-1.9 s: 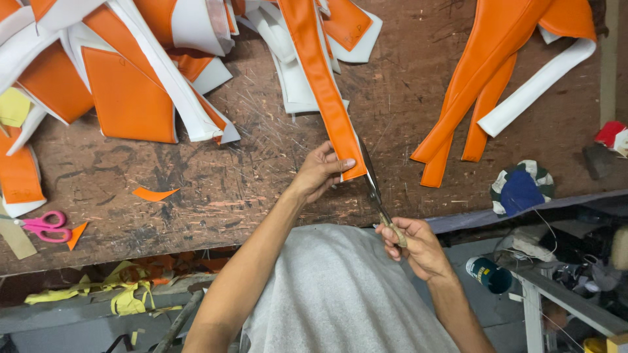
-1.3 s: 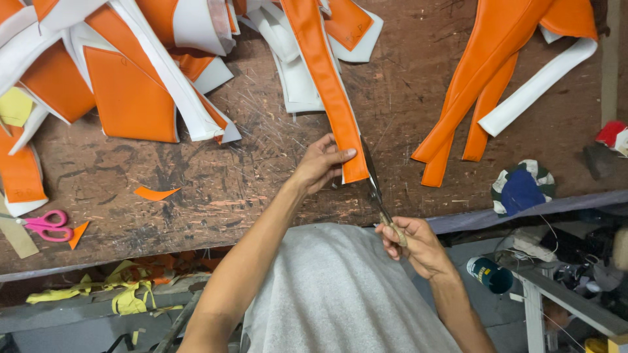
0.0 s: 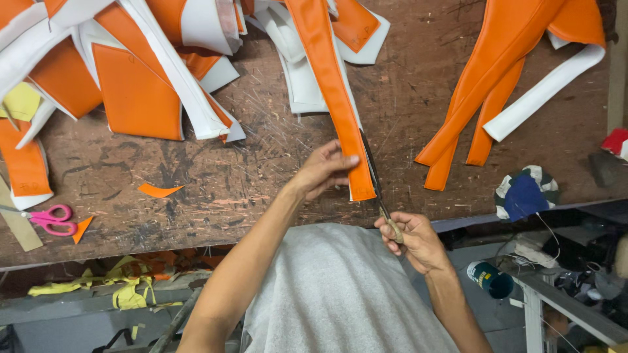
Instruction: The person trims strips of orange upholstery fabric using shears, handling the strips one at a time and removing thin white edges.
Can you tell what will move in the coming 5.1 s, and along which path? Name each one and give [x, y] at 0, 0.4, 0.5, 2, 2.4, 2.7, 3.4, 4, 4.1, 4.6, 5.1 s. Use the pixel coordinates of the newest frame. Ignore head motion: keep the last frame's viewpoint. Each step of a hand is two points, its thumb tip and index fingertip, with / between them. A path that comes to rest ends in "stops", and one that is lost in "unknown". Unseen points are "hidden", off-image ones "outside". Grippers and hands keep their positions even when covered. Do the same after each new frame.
large metal shears: [378, 190] [377, 182] [377, 182] [377, 171] [376, 172] [376, 174] [375, 164] stops
long orange strip with white backing: [329, 78] [331, 86] [332, 89] [339, 85] [339, 86] [340, 86] [345, 94] [351, 113] [351, 113] [356, 124] [354, 130]
left hand: [354, 158]/[357, 147] [357, 165]/[362, 150] [358, 168]/[363, 153] [355, 142]/[359, 128] [355, 144]/[359, 132] [355, 146]/[359, 131] [358, 146]/[358, 132] [357, 133]/[360, 120] [358, 135]/[361, 123] [362, 146]/[364, 133] [361, 161]/[364, 146]
right hand: [383, 227]/[378, 226] [385, 215]/[378, 217] [385, 213]/[378, 215] [382, 204]/[377, 203] [383, 204]/[376, 204] [382, 207]/[377, 205] [380, 198]/[375, 196] stops

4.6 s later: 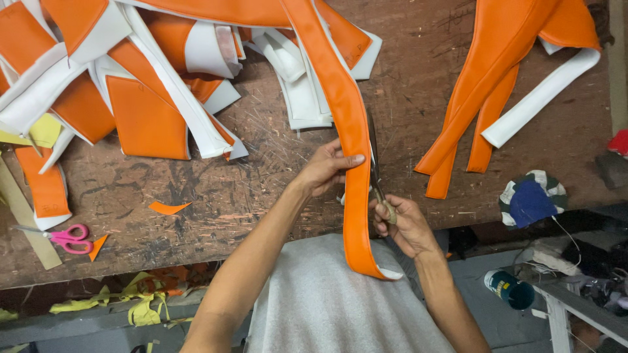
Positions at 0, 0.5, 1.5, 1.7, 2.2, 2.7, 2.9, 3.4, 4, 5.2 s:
large metal shears: [376, 176] [375, 175] [374, 173] [373, 175] [377, 180] [374, 184] [372, 183] [368, 177] [368, 166] [379, 146]
long orange strip with white backing: [354, 137] [353, 144] [348, 164] [346, 166] [345, 167] [346, 160] [345, 158] [341, 160] [345, 160] [357, 130]
left hand: [360, 158]/[363, 145] [360, 173]/[363, 158] [356, 142]/[357, 133] [355, 146]/[354, 136] [350, 128]/[353, 125] [360, 110]/[354, 80] [356, 113]/[345, 77] [352, 119]/[338, 81] [356, 124]/[342, 82] [359, 82]/[358, 52]
right hand: [380, 206]/[374, 206] [379, 205]/[373, 205] [379, 205]/[373, 206] [379, 206]/[372, 207] [379, 213]/[375, 213] [375, 221]/[370, 218] [374, 222]/[368, 218] [371, 216]/[364, 213] [369, 204]/[364, 201] [369, 193]/[372, 171]

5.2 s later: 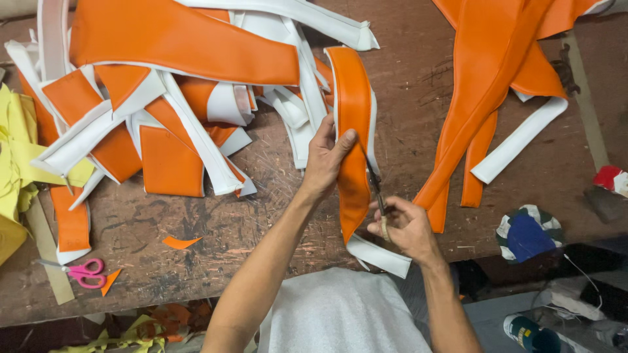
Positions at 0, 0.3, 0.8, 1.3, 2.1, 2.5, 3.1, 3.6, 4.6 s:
large metal shears: [375, 186] [371, 187] [369, 178] [368, 174] [371, 168] [375, 159] [367, 157] [367, 157] [376, 152]
long orange strip with white backing: [353, 172] [353, 170] [351, 173] [351, 172] [356, 149] [358, 151] [359, 138] [355, 153] [349, 172]
left hand: [352, 132]/[351, 110] [350, 130]/[346, 105] [351, 130]/[346, 106] [350, 133]/[344, 108] [363, 119]/[355, 84] [366, 122]/[357, 82] [367, 93]/[369, 61] [365, 115]/[359, 93] [364, 147]/[361, 130]
right hand: [369, 228]/[371, 208] [365, 225]/[362, 202] [369, 222]/[356, 203] [363, 220]/[359, 205] [364, 215]/[359, 188] [370, 217]/[357, 186] [355, 212]/[352, 195] [350, 209]/[349, 191] [360, 207]/[359, 190]

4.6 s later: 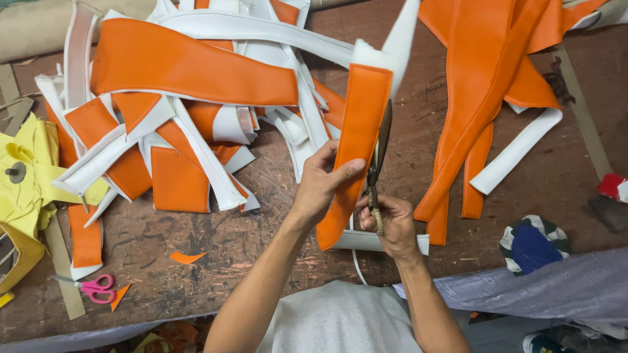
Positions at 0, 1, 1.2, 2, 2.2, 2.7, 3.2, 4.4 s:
large metal shears: [375, 169] [374, 181] [373, 182] [376, 181] [378, 178] [381, 176] [365, 194] [367, 209]
long orange strip with white backing: [346, 186] [349, 191] [347, 192] [344, 199] [344, 199] [342, 204] [297, 201] [282, 208]
left hand: [359, 162]/[357, 148] [361, 143]/[358, 128] [359, 145]/[356, 130] [360, 156]/[359, 145] [359, 158]/[358, 146] [362, 169]/[360, 157] [329, 162]/[330, 150] [320, 196]/[329, 176]
right hand: [360, 222]/[360, 205] [360, 229]/[358, 202] [362, 232]/[356, 202] [365, 230]/[361, 206] [363, 228]/[362, 208] [362, 223]/[362, 210] [366, 243]/[358, 222] [376, 261]/[372, 247]

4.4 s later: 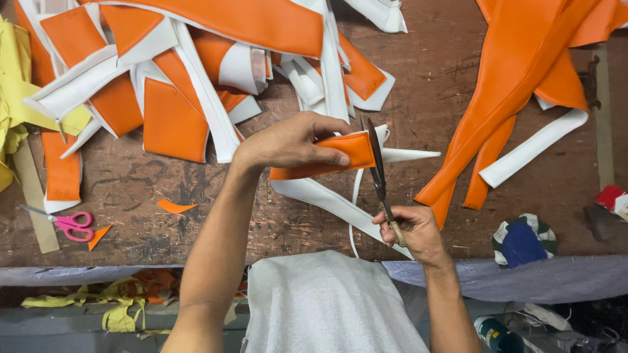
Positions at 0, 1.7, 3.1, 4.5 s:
large metal shears: [380, 182] [470, 136] [384, 228] [388, 226]
long orange strip with white backing: [299, 172] [344, 64] [317, 108] [325, 108]
right hand: [381, 237]/[377, 222] [432, 183]/[438, 171] [398, 261]/[391, 266] [399, 260]/[393, 261]

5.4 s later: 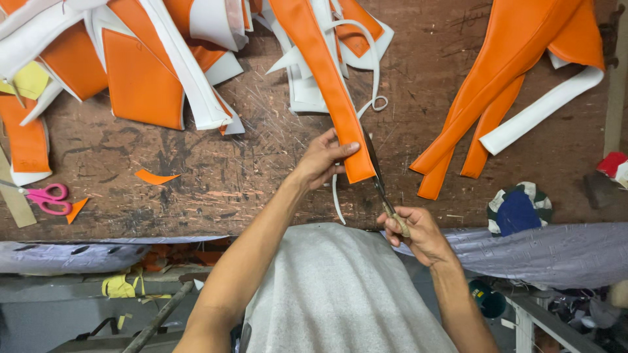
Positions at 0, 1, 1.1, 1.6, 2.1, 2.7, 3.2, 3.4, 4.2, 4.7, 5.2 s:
large metal shears: [381, 188] [382, 183] [382, 180] [380, 176] [381, 173] [384, 158] [382, 146] [381, 148] [378, 155] [386, 152] [390, 150]
long orange strip with white backing: [320, 63] [322, 63] [324, 66] [328, 74] [335, 83] [342, 92] [344, 88] [346, 89] [352, 107] [365, 113] [368, 114]
left hand: [355, 146]/[355, 133] [353, 138]/[355, 129] [356, 146]/[359, 136] [360, 161]/[364, 146] [368, 179]/[371, 168] [381, 201]/[386, 190] [380, 198]/[387, 185] [362, 133]/[362, 125] [361, 135]/[363, 124] [370, 147]/[375, 139] [377, 158]/[380, 150]
right hand: [387, 221]/[381, 221] [387, 216]/[381, 215] [386, 213]/[381, 213] [387, 211]/[383, 210] [387, 205]/[384, 205] [388, 191]/[387, 190] [384, 178]/[384, 180] [382, 180]/[381, 181] [381, 186]/[376, 187] [384, 181]/[383, 184] [387, 176]/[387, 180]

